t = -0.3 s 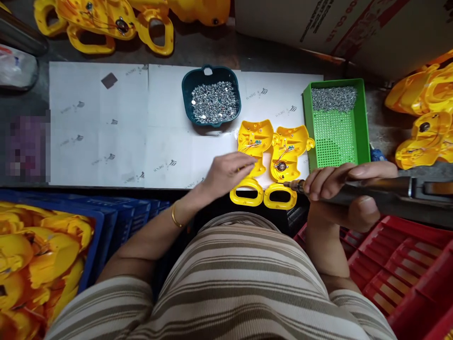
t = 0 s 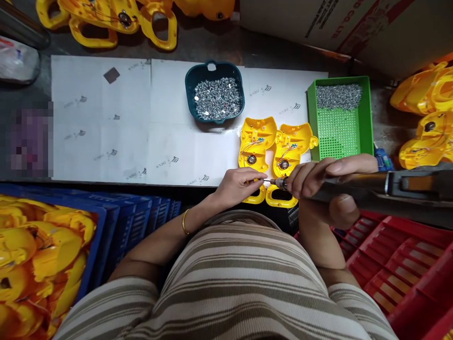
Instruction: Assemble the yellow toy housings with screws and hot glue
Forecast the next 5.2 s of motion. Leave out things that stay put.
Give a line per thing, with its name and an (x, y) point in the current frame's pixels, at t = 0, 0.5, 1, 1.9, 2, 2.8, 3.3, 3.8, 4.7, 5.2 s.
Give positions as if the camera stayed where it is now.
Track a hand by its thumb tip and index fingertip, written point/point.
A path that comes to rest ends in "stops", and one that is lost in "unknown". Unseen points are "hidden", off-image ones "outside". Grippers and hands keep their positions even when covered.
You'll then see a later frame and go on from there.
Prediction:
grey electric screwdriver: (379, 190) (374, 186) (370, 188) (352, 155) (349, 154) (350, 166) (360, 181) (353, 178) (342, 153) (341, 158)
left hand: (263, 181)/(268, 179) (266, 184)/(270, 179) (267, 186)/(268, 186) (257, 186)/(253, 162) (257, 186)/(252, 162) (257, 177)/(256, 163) (258, 180)/(259, 175) (260, 181)/(261, 178) (263, 188)/(247, 154) (260, 185)/(249, 155)
right hand: (338, 200)/(337, 175) (335, 193)/(336, 171) (326, 197)/(322, 179) (290, 162)/(294, 144) (289, 161)/(294, 145) (306, 178)/(307, 155) (328, 193)/(321, 168) (317, 192)/(310, 173) (290, 165)/(289, 148) (275, 166)/(271, 158)

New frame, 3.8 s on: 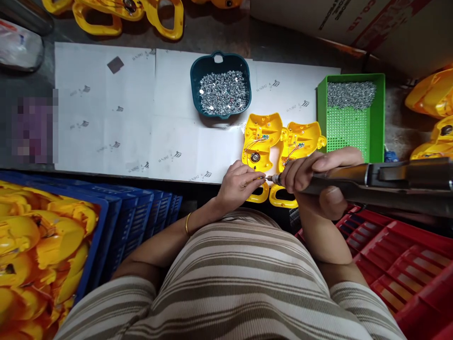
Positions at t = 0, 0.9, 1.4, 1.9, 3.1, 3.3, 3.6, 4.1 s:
grey electric screwdriver: (372, 183) (358, 155) (354, 161) (382, 164) (395, 185) (387, 186) (375, 181) (376, 181)
left hand: (264, 180)/(265, 176) (266, 187)/(251, 152) (263, 183)/(253, 153) (264, 192)/(257, 159) (257, 162)/(258, 160) (261, 175)/(263, 173) (264, 178)/(266, 170) (266, 180)/(267, 182)
right hand: (330, 196)/(322, 175) (299, 165)/(299, 147) (282, 165)/(277, 156) (328, 181)/(319, 148) (377, 196)/(367, 169) (365, 201)/(361, 168) (343, 193)/(341, 163) (340, 193)/(341, 164)

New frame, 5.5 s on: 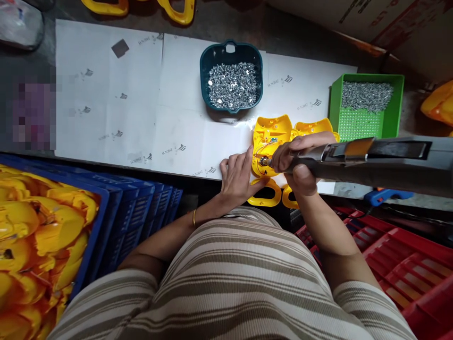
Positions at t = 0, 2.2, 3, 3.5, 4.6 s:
grey electric screwdriver: (368, 162) (441, 201) outside stops
yellow toy housing half: (268, 151) (268, 151) (267, 141) (277, 142) (281, 143)
yellow toy housing half: (304, 146) (304, 146) (312, 166) (286, 181) (272, 179)
blue hot glue gun: (382, 196) (382, 196) (382, 196) (388, 193) (411, 195)
left hand: (272, 179)/(254, 145) (259, 175)/(254, 145) (248, 198)/(264, 190) (215, 175)/(248, 190) (241, 194)/(249, 188)
right hand: (292, 172)/(292, 149) (324, 191)/(318, 160) outside (388, 188)/(381, 195) (387, 185)/(388, 194)

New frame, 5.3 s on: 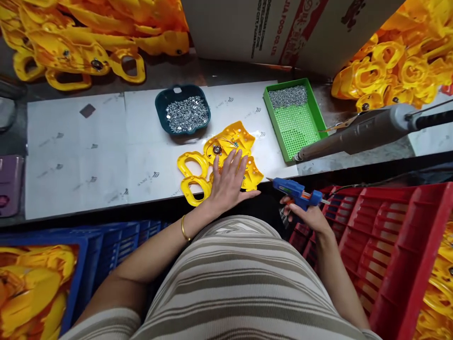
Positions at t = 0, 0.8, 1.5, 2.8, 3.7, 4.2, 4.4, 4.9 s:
blue hot glue gun: (297, 193) (290, 182) (290, 182) (281, 152) (275, 141) stops
left hand: (259, 192)/(249, 158) (260, 190)/(251, 157) (261, 190)/(252, 158) (248, 153)/(231, 125) unknown
right hand: (289, 205)/(285, 201) (286, 190)/(280, 193) (285, 192)/(283, 202) (275, 165)/(270, 164) (270, 151)/(267, 162) (270, 150)/(271, 165) stops

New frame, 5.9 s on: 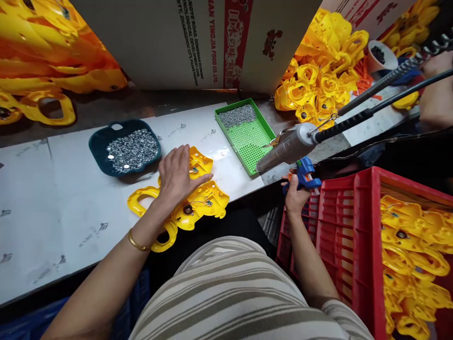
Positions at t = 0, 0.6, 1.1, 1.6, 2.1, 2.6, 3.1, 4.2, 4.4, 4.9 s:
yellow toy housing half: (195, 207) (195, 207) (195, 206) (193, 210) (190, 210) (189, 210) (187, 206) (180, 210) (183, 210) (190, 207)
blue hot glue gun: (304, 174) (295, 171) stops
left hand: (213, 172)/(190, 145) (212, 172)/(190, 144) (200, 200)/(178, 171) (201, 216)/(183, 194) (188, 215)/(181, 207) (185, 209)/(183, 209) (181, 210)/(180, 207) (181, 210)/(178, 199) (181, 203)/(183, 195) (208, 199)/(206, 198)
right hand: (293, 175)/(288, 174) (297, 177)/(298, 162) (296, 178)/(301, 162) (204, 203)/(205, 201) (195, 205)/(197, 205) (194, 211)/(195, 209) (186, 203)/(186, 203) (185, 202)/(187, 200) (187, 201)/(189, 200) (206, 193)/(201, 187)

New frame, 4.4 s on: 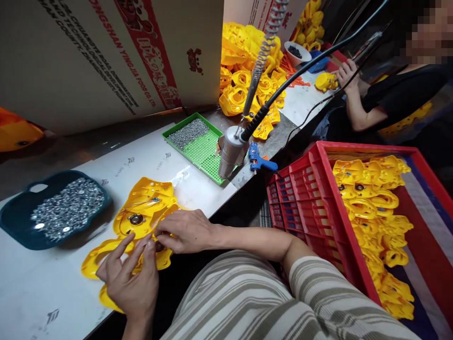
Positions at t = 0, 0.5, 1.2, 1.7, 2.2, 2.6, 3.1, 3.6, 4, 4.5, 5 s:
yellow toy housing half: (156, 251) (159, 246) (168, 235) (168, 244) (169, 241) (171, 248) (167, 257) (168, 250) (157, 253) stops
left hand: (151, 245)/(149, 236) (178, 228)/(178, 228) (176, 226)/(179, 226) (187, 223)/(187, 225) (184, 226)/(186, 228) (183, 238)/(186, 236) (184, 239)/(187, 237) (184, 230)/(184, 228) (136, 227)/(137, 224) (126, 219)/(128, 215) (138, 207)/(139, 203)
right hand: (156, 240)/(159, 237) (173, 224)/(167, 219) (195, 211)/(187, 209) (195, 219)/(186, 214) (183, 223)/(182, 227) (181, 235)/(182, 229) (180, 238)/(181, 234) (180, 232)/(180, 228) (143, 199)/(143, 198) (140, 203)/(143, 202) (139, 200)/(136, 194)

